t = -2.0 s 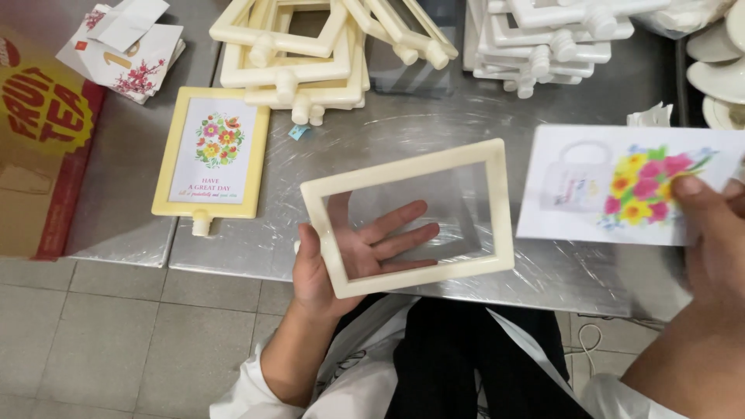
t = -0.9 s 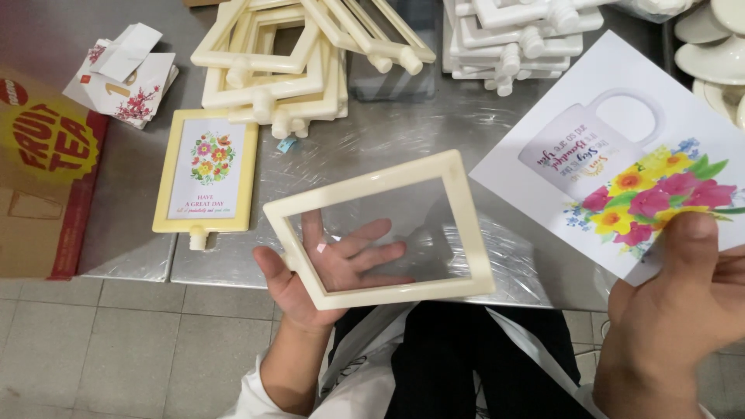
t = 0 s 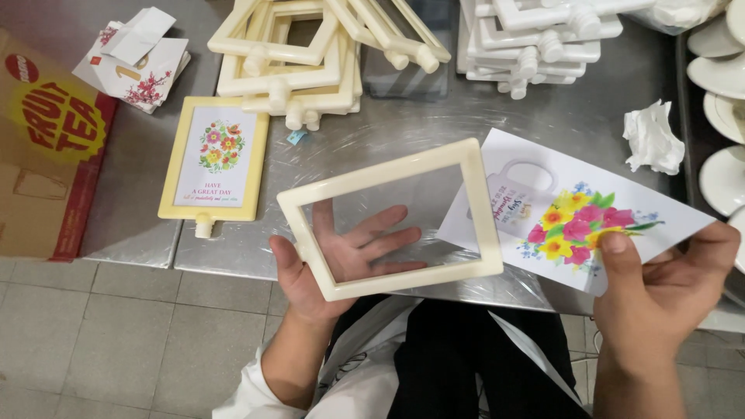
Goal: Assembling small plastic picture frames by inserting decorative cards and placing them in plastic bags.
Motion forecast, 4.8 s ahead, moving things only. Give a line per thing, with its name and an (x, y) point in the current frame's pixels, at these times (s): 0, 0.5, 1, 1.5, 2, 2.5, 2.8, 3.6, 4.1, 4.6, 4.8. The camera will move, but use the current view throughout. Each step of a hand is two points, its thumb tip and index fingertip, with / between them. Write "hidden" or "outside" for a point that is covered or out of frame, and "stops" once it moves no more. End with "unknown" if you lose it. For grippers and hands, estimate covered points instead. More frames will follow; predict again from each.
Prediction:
cream plastic frame: (391, 223) (395, 232) (402, 233) (405, 224) (406, 209) (413, 198) (437, 199) (389, 174) (335, 154) stops
card with mug and bouquet: (565, 215) (591, 218) (476, 224) (406, 225) (407, 210) (415, 200) (435, 193) (389, 176) (335, 155) stops
clear plastic sheet: hidden hidden hidden hidden hidden hidden hidden hidden hidden (512, 258) (532, 287)
left hand: (272, 242)/(325, 192) (272, 242)/(327, 195) (283, 241)/(338, 194) (299, 240)/(360, 190) (320, 221)/(365, 199) (326, 223)/(350, 196) (334, 233)/(350, 170) (329, 205)/(305, 170) (294, 203)/(254, 175) stops
right hand: (615, 236)/(688, 223) (639, 216)/(674, 184) (527, 220)/(532, 194) (507, 210)/(501, 184) (494, 207)/(500, 168) (492, 203)/(503, 164) (514, 201)/(535, 184) (552, 172)/(565, 136) (474, 232)/(517, 186) (472, 340)/(465, 248) (527, 328)/(505, 303)

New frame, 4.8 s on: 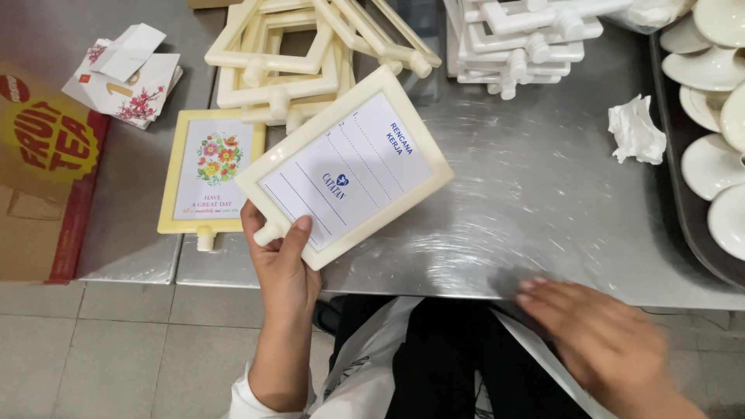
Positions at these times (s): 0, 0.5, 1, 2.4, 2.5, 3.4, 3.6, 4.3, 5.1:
cream plastic frame: (345, 170) (382, 181) (430, 188) (438, 196) (439, 196) (433, 186) (428, 185) (427, 188) (440, 192)
card with mug and bouquet: (345, 171) (381, 182) (428, 189) (436, 198) (437, 198) (432, 188) (426, 186) (426, 189) (440, 194)
clear plastic sheet: (547, 285) (580, 158) (600, 153) (620, 109) (611, 115) (645, 133) (591, 162) (579, 153) hidden
left hand: (305, 221)/(263, 191) (333, 220)/(294, 190) (365, 226)/(331, 193) (362, 228)/(333, 193) (364, 228)/(335, 194) (367, 225)/(331, 193) (362, 226)/(329, 196) (364, 227)/(332, 195) (379, 231)/(348, 190)
right hand: (546, 325)/(522, 303) (576, 184)/(650, 127) (598, 189)/(621, 163) (592, 160)/(619, 159) (577, 163)/(603, 161) (572, 160)/(588, 167) (554, 162)/(567, 170) (617, 157)/(658, 143) (523, 197)/(537, 139)

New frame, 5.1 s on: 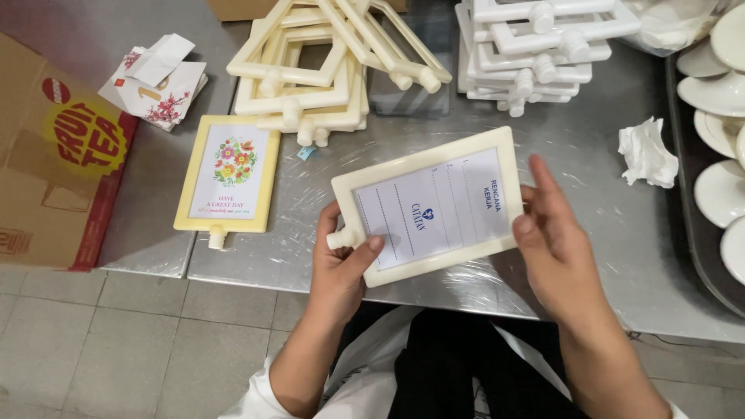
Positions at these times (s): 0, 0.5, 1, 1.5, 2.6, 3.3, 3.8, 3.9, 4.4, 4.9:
cream plastic frame: (430, 208) (442, 209) (473, 210) (496, 171) (152, 172) (181, 175) (165, 213) stops
card with mug and bouquet: (431, 209) (443, 211) (468, 209) (489, 176) (152, 170) (183, 174) (165, 212) stops
yellow plastic frame: (228, 172) (228, 172) (228, 172) (228, 172) (228, 172) (228, 172) (230, 182) (233, 202) (377, 246) (412, 214)
"Have a Great Day" floral card: (229, 171) (229, 171) (229, 171) (229, 171) (229, 171) (229, 171) (232, 181) (235, 200) (378, 246) (412, 216)
left hand: (379, 241)/(353, 199) (388, 241)/(359, 208) (374, 247)/(425, 231) (414, 190)/(428, 177) (98, 188)/(119, 184) (152, 174)/(132, 189) (274, 228)/(270, 219) (291, 242)/(282, 235) (354, 324)/(363, 312) (387, 293)/(385, 278)
right hand: (521, 217)/(539, 160) (507, 219)/(540, 158) (551, 205)/(541, 166) (574, 158)/(582, 119) (425, 242)/(415, 199) (429, 245)/(413, 216) (429, 247)/(412, 224) (430, 247)/(411, 224) (445, 226)/(440, 194) (478, 209)/(484, 164)

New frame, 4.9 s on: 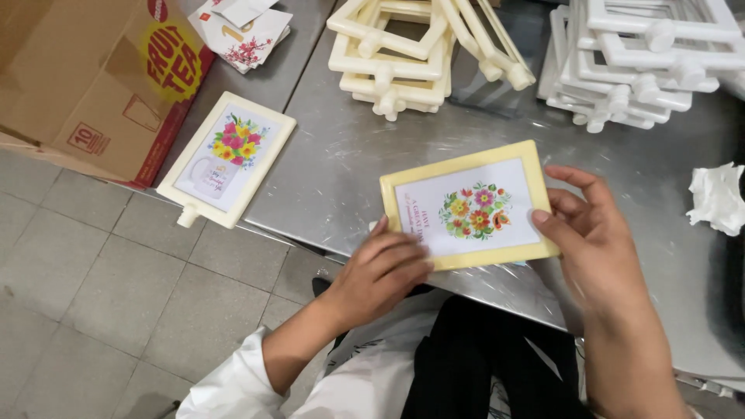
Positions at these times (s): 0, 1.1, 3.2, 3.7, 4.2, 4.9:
yellow plastic frame: (469, 206) (563, 177) (549, 178) (534, 178) stops
"Have a Great Day" floral card: (468, 208) (569, 178) (663, 242) (641, 230) (626, 233) (620, 235)
cream plastic frame: (390, 17) (390, 17) (390, 17) (390, 17) (399, 13) outside
left hand: (425, 277)/(429, 262) (494, 154)/(489, 146) (508, 163)/(481, 156) (445, 104)/(426, 112) (406, 61)/(397, 52) (334, 39)/(325, 26)
right hand: (535, 216)/(550, 173) (643, 215)/(635, 206) (724, 275)/(701, 283) (699, 256)/(671, 265) (655, 280)/(670, 266) (655, 291)/(664, 269)

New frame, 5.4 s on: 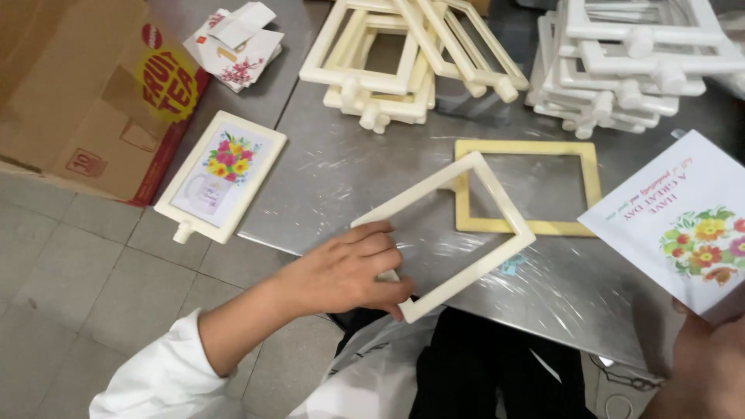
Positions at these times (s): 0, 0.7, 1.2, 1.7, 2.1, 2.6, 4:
"Have a Great Day" floral card: (687, 227) (663, 220) (702, 220) (645, 229) (590, 231) stops
cream plastic frame: (442, 236) (473, 231) (454, 196) (456, 198) (448, 203) (472, 199) outside
left hand: (414, 316)/(402, 282) (416, 226)/(394, 205) (398, 172)/(394, 165) (379, 160)/(385, 160) (374, 164)/(383, 165) (381, 171)/(392, 187) outside
right hand: (685, 302)/(723, 271) (741, 264)/(733, 259) outside (715, 250)/(723, 241) (664, 238)/(669, 247) (568, 232)/(571, 267) (659, 251)/(692, 234)

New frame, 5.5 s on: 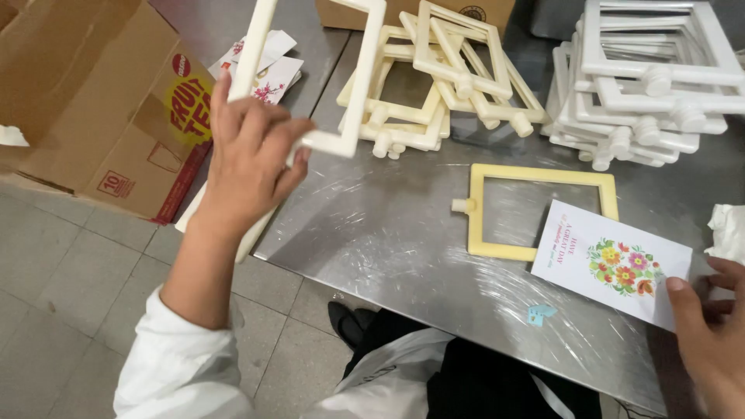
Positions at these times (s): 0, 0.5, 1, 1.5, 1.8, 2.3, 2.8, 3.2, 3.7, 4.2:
cream plastic frame: (309, 64) (511, 266) (457, 249) (298, 238) (312, 238) (302, 231) (303, 225) (313, 222) (298, 216) (303, 212)
left hand: (310, 143)/(309, 128) (440, 307)/(451, 307) (356, 255)/(361, 232) (250, 281)/(253, 283) (274, 287)/(278, 292) (267, 277)/(248, 267) (257, 261)/(217, 249) (262, 260)/(222, 251) (253, 258)/(220, 248) (256, 256)/(227, 246)
right hand: (676, 281)/(709, 262) (601, 252)/(595, 234) (566, 269)/(557, 243) (530, 260)/(538, 226) (505, 264)/(517, 228) (498, 270)/(502, 240) (492, 269)/(491, 242) (487, 272)/(483, 248) (491, 275)/(486, 250) (490, 280)/(481, 258)

